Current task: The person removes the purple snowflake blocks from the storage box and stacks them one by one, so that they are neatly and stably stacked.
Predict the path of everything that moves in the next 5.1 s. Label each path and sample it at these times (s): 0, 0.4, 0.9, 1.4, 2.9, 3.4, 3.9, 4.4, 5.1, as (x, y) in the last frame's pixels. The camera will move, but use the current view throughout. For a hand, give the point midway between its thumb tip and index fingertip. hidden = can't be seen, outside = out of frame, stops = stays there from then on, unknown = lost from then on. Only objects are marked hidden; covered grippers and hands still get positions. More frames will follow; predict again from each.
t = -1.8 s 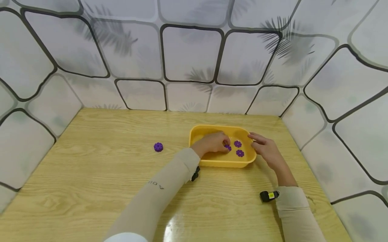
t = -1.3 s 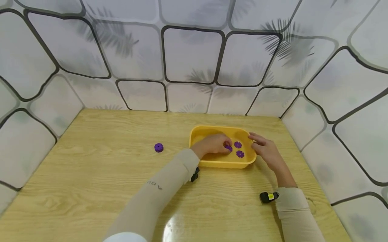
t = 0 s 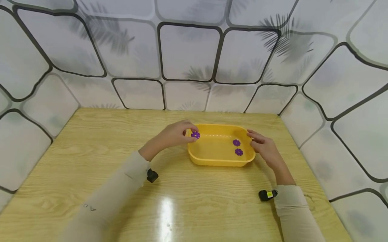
purple snowflake block: (195, 135) (169, 136) (157, 143) (157, 144) stops
left hand: (198, 136) (171, 138) (158, 143) (158, 144) (218, 140) (233, 145) (236, 150) (240, 155) (238, 156)

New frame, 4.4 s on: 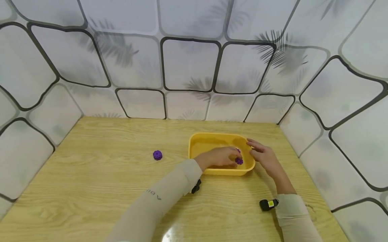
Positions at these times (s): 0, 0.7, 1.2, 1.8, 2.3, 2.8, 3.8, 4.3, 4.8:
purple snowflake block: (239, 161) (238, 163) (236, 164) (236, 161) (233, 149) (194, 138) (158, 153) stops
left hand: (240, 163) (238, 164) (237, 165) (237, 162) (236, 151) (196, 139) (159, 153) (162, 148) (197, 141)

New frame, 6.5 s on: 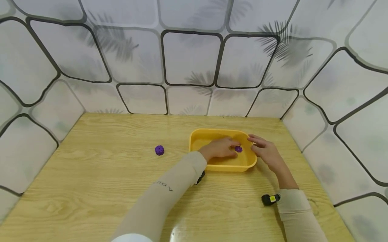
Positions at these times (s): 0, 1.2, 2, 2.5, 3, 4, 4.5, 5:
purple snowflake block: (238, 149) (236, 153) (233, 155) (232, 156) (234, 153) (201, 134) (167, 137) (159, 146)
left hand: (239, 149) (237, 154) (235, 152) (234, 158) (236, 155) (204, 135) (170, 138) (161, 146)

